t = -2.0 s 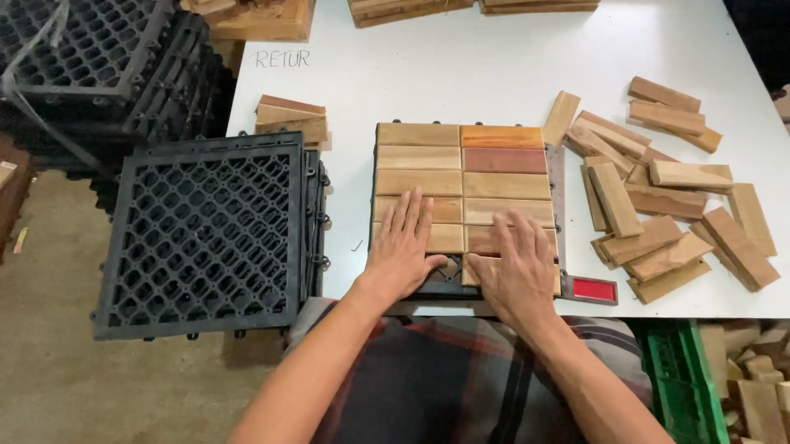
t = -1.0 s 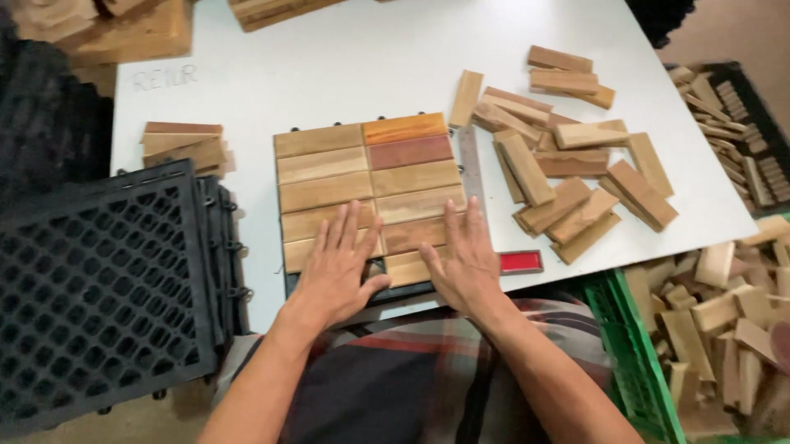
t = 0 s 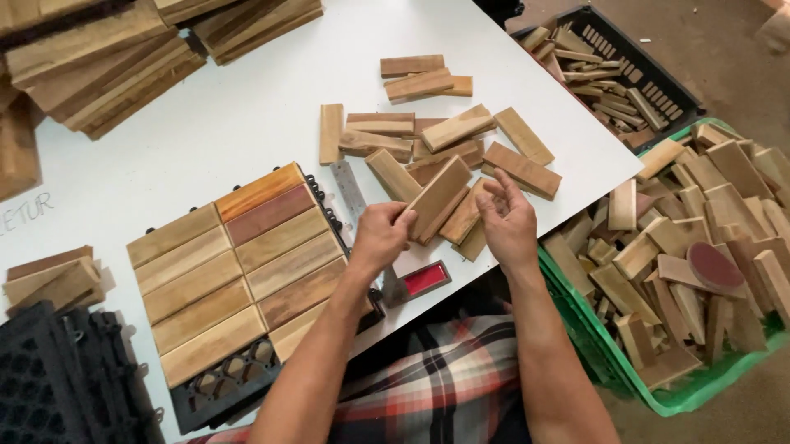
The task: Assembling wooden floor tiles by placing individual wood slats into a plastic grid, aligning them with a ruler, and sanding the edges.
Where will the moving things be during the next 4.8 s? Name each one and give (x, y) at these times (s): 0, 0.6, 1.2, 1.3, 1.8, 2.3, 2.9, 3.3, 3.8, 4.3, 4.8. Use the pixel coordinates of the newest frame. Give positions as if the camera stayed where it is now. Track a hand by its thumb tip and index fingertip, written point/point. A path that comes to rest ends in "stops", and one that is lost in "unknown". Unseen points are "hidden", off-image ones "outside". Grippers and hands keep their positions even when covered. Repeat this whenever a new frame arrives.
metal try square with red handle: (358, 216) (358, 216) (358, 216) (358, 216) (358, 216) (358, 216) (358, 216) (358, 216) (358, 216) (378, 237) (378, 245)
light brown wood slat: (437, 197) (238, 365) (219, 394) (217, 395) (208, 394) stops
left hand: (412, 211)/(415, 214) (212, 396)/(186, 377) (236, 403)/(180, 377) (263, 410)/(201, 373) (283, 375)/(239, 319) (283, 323)/(233, 284) (222, 235)/(194, 211) (239, 276)/(203, 246) (293, 314)/(245, 275) (371, 328)/(310, 273) (319, 282)/(282, 244)
right hand: (482, 197)/(497, 172) (302, 345)/(290, 299) (282, 372)/(266, 333) (273, 394)/(263, 329) (308, 349)/(305, 288) (292, 337)/(292, 284) (230, 226)/(241, 188) (243, 267)/(250, 221) (332, 260)/(310, 240) (436, 297)/(419, 265) (415, 261)/(412, 257)

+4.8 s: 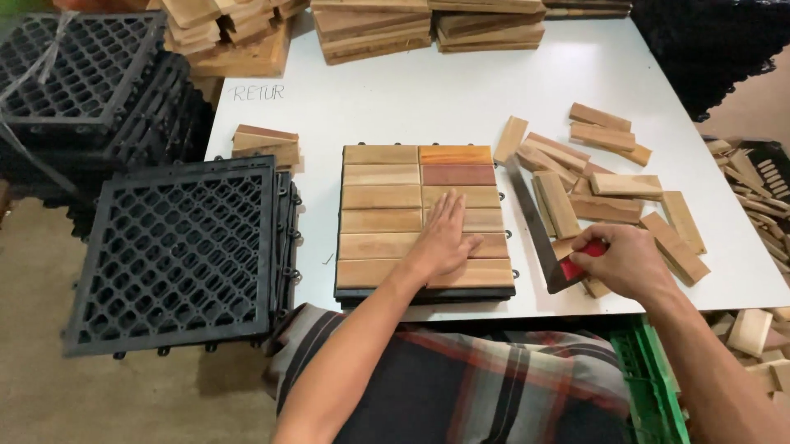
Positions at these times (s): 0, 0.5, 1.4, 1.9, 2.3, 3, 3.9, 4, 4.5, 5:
metal try square with red handle: (538, 234) (494, 209) (466, 210) (460, 210) (459, 205) (371, 203) (355, 202) (351, 200) (344, 195) (341, 194)
left hand: (482, 236)/(463, 195) (465, 161)/(460, 140) (487, 152)/(475, 126) (491, 153)/(478, 126) (478, 150)/(464, 124) (388, 142)/(386, 117) (394, 152)/(392, 126) (396, 149)/(391, 127) (400, 145)/(393, 126) (402, 146)/(395, 127)
right hand: (578, 258)/(574, 254) (535, 257)/(528, 261) (505, 269)/(505, 271) (505, 269)/(507, 270) (499, 262)/(508, 243) (408, 246)/(405, 247) (401, 301)/(385, 244) (398, 297)/(383, 254) (397, 290)/(382, 258) (402, 292)/(386, 257)

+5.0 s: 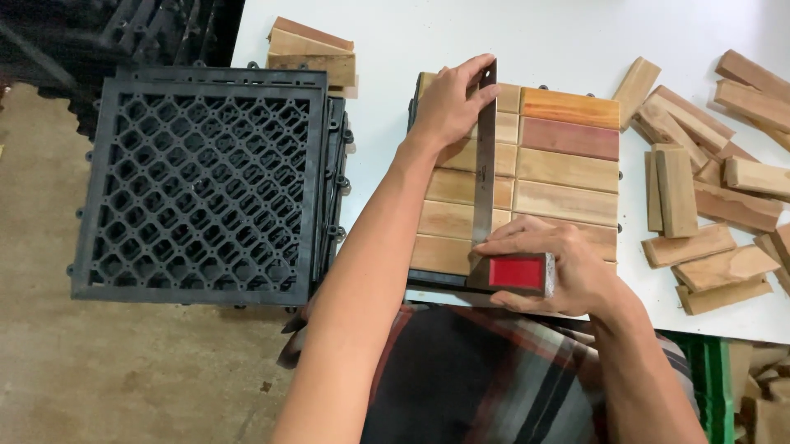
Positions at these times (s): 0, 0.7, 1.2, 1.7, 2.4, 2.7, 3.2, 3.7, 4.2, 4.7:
metal try square with red handle: (484, 197) (703, 205) (622, 250) (652, 322) stops
black plastic grid: (201, 189) (201, 189) (201, 189) (201, 189) (201, 189) (201, 189) (201, 189) (201, 189) (219, 198) (208, 194)
left hand: (500, 88)/(493, 57) (516, 189)/(497, 117) (524, 200)/(454, 128) (428, 157)/(400, 155) (474, 188)/(430, 152) (527, 222)/(477, 154) (517, 237)/(499, 171) (486, 243)/(456, 171) (152, 221)/(76, 224) (98, 236)/(68, 244)
right hand: (489, 300)/(474, 252) (714, 288)/(726, 257) (640, 298)/(642, 270) (583, 205)/(585, 223) (613, 210)/(608, 216) (586, 212)/(643, 182) (516, 232)/(554, 184) (518, 228)/(552, 183) (304, 232)/(328, 222) (319, 221)/(332, 223)

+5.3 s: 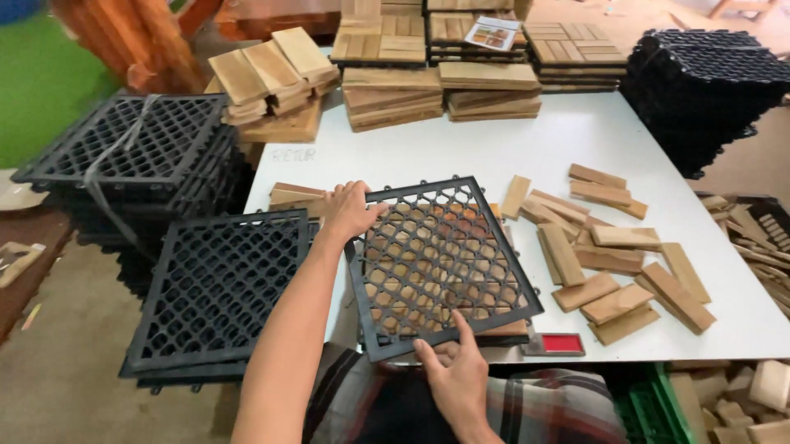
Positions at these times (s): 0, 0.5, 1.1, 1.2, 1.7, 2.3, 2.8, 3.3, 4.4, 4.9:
black plastic grid: (442, 265) (443, 269) (442, 273) (442, 271) (445, 255) (447, 267) (431, 271) (443, 277) (409, 271) (409, 271)
left hand: (387, 204)/(369, 195) (411, 204)/(393, 186) (380, 246)/(359, 240) (380, 244)/(359, 237) (365, 243)/(357, 217) (355, 245)/(350, 227) (349, 278)/(352, 278) (376, 257)/(368, 241) (771, 421)/(741, 368) outside/(763, 398)
right hand: (418, 340)/(456, 310) (434, 314)/(448, 298) (501, 265)/(516, 250) (502, 263)/(517, 248) (510, 260)/(533, 242) (516, 261)/(536, 230) (489, 217)/(484, 193) (506, 253)/(520, 245) outside outside

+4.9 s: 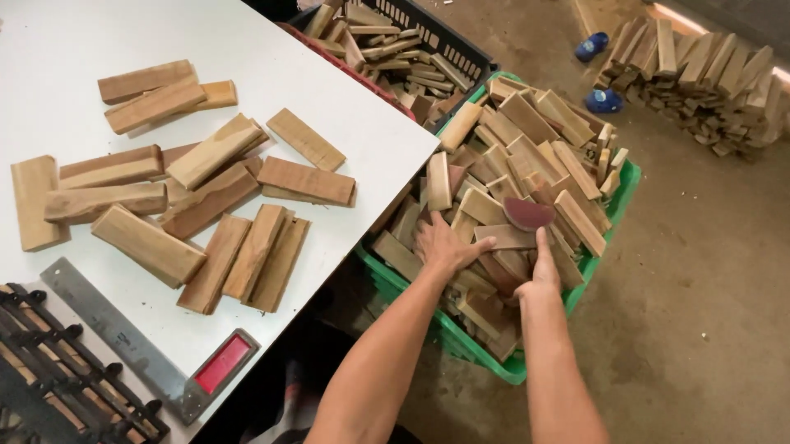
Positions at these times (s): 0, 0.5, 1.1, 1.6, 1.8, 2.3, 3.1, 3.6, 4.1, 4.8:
round maroon sanding disc: (528, 212) (520, 218) (500, 190) (212, 351) stops
bunch of wood slats: hidden hidden hidden hidden hidden hidden (502, 246) (484, 262) (503, 297) (220, 201)
left hand: (498, 240)/(436, 216) (486, 252)/(447, 247) (464, 253)/(447, 255) (413, 269)/(402, 260) (417, 265)/(405, 256) (461, 255)/(409, 222) (508, 252)/(480, 228) (478, 226)/(444, 194) (432, 265)/(414, 218) (164, 192)/(91, 164)
right hand: (534, 224)/(534, 258) (517, 224)/(543, 257) (500, 189)/(515, 195) (200, 356)/(218, 332) (226, 325)/(251, 289) (506, 249)/(528, 283) (511, 228)/(544, 268) (511, 238)/(531, 256) (525, 273)/(529, 275) (185, 168)/(213, 110)

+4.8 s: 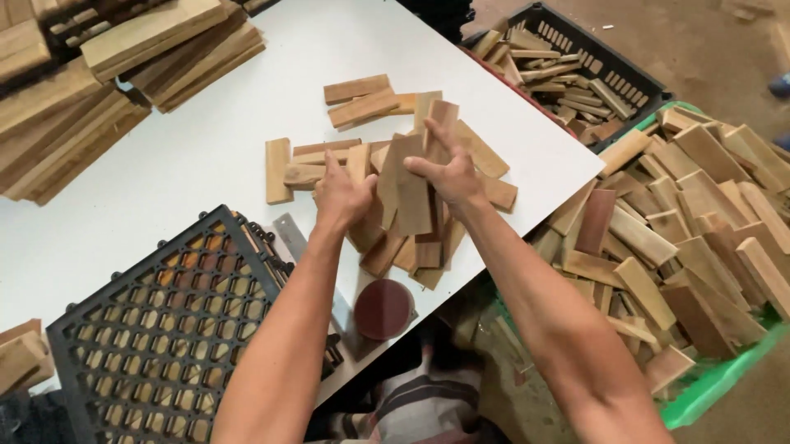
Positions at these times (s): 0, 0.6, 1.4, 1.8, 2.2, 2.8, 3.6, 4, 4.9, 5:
bunch of wood slats: (413, 191) (398, 200) stops
bunch of wood slats: hidden hidden (693, 291) (685, 295) (679, 292) (579, 224) (345, 182) (293, 227) stops
dark reddish-brown wood slat: (595, 222) (595, 222) (595, 222) (596, 205) (593, 229) (518, 163) (316, 240) (161, 298) (224, 273) (253, 256)
left hand: (373, 178)/(326, 149) (580, 295)/(588, 248) (644, 248)/(585, 204) (597, 246)/(585, 224) (600, 265)/(582, 248) (522, 201)/(501, 176) (274, 252)/(269, 229) (165, 345)/(183, 308) (179, 310)/(165, 289) (193, 303)/(163, 272)
right hand: (405, 161)/(431, 117) (640, 277)/(659, 268) (667, 312)/(746, 281) (665, 315)/(723, 291) (661, 306)/(701, 289) (554, 217)/(583, 202) (342, 230)/(350, 169) (157, 292)/(153, 226) (226, 273)/(232, 244) (250, 251)/(254, 230)

